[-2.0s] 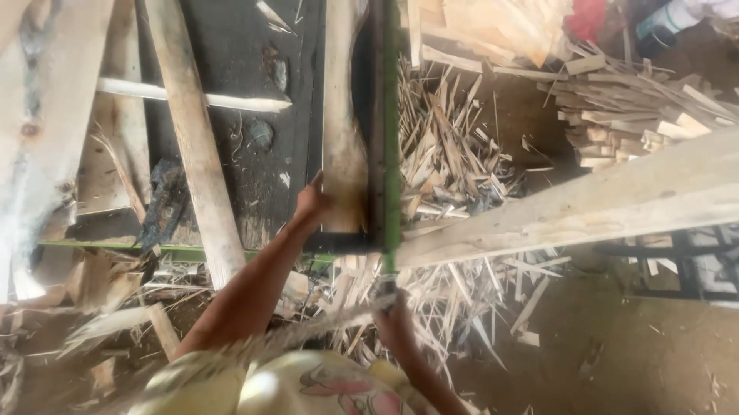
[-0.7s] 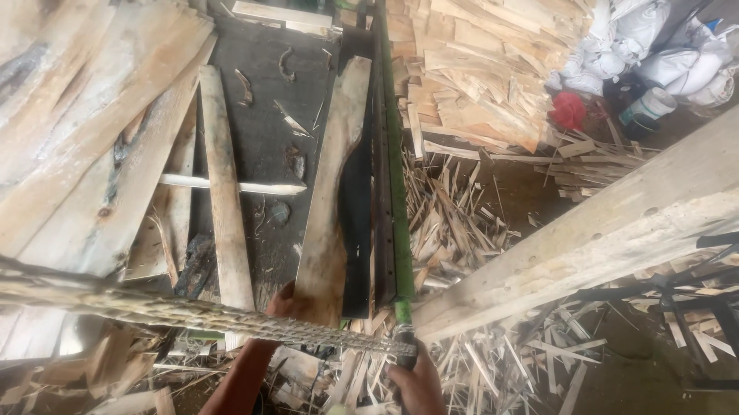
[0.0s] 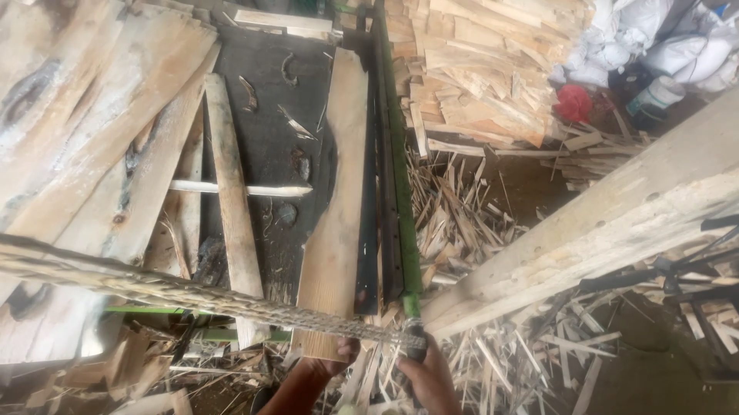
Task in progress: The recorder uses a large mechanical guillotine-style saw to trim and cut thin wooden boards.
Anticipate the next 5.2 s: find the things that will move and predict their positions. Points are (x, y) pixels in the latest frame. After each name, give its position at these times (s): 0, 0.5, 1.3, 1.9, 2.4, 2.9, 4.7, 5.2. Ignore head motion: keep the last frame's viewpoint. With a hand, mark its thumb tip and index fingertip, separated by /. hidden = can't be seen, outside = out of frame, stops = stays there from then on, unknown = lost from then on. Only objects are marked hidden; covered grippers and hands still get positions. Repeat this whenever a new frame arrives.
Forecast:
green guillotine blade lever with black handle: (398, 190) (400, 185) (400, 178) (393, 177) (390, 179) (393, 177) (373, 184) (373, 184)
thin wooden board with wavy notched edge: (344, 196) (327, 193) (362, 184) (360, 183) (358, 181) (359, 182) (241, 263) (152, 276)
left hand: (333, 301)/(331, 297) (292, 331)/(296, 334) (344, 310)/(343, 313) (345, 295)/(342, 274) (345, 293)/(341, 266) (346, 292)/(343, 268) (268, 293)/(231, 275) (178, 321)/(162, 300)
right hand: (399, 360)/(412, 333) (398, 357)/(410, 330) (412, 344)/(425, 318) (414, 350)/(424, 321) stops

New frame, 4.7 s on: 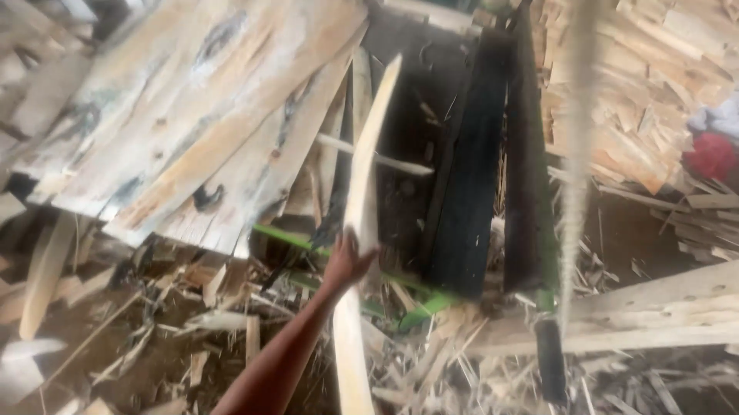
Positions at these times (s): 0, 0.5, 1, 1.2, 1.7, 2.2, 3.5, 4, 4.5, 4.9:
thin wooden board with wavy notched edge: (358, 219) (285, 207) (39, 328) outside hidden hidden hidden hidden hidden hidden
narrow pale wooden slat with grey stains: (361, 110) (361, 110) (361, 110) (361, 110) (361, 110) (361, 110) (284, 160) (234, 140) (210, 151) (157, 158)
left hand: (376, 252)/(344, 227) (297, 252)/(286, 230) (17, 341)/outside outside outside (224, 325)/(221, 310) (288, 176)/(298, 182) (243, 147)/(237, 141) (229, 178)/(229, 169) (168, 164)/(158, 147)

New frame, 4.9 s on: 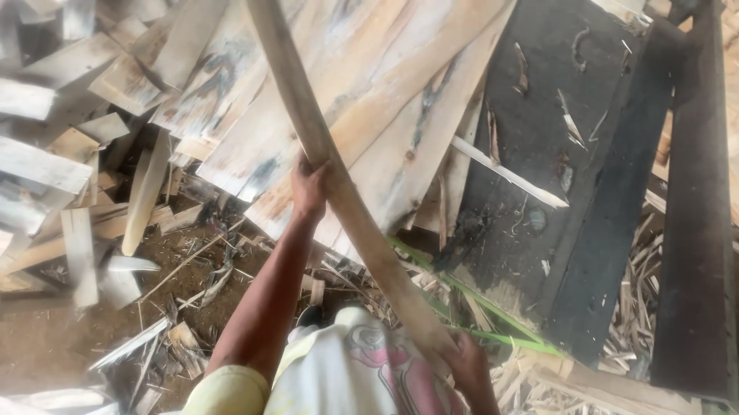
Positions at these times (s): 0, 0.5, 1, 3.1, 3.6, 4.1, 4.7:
green guillotine blade lever with black handle: (704, 231) (704, 231) (704, 231) (704, 231) (704, 231) outside outside
narrow pale wooden slat with grey stains: (323, 161) (167, 225) outside hidden hidden hidden hidden
long orange-tan wooden strip: (369, 113) (369, 113) (369, 113) (522, 219) (622, 281) (613, 271) (629, 236)
left hand: (326, 164)/(313, 139) (215, 243)/(188, 242) outside unknown
right hand: (439, 344)/(441, 337) (392, 300)/(389, 284) outside (476, 327)/(490, 321) (551, 406)/(549, 380) outside outside

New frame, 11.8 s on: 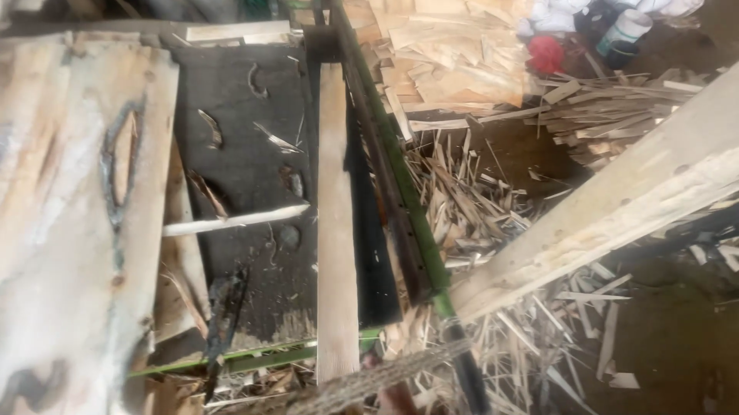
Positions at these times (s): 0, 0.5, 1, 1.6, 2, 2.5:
green guillotine blade lever with black handle: (402, 190) (406, 190) (406, 175) (398, 180) (387, 187) (384, 196)
long orange-tan wooden strip: (336, 219) (358, 218) (358, 195) (352, 185) stops
right hand: (378, 353)/(371, 356) (463, 350)/(450, 333) (455, 350)/(461, 315) (445, 352)/(450, 324) (433, 365)/(437, 340) (422, 351)/(431, 330)

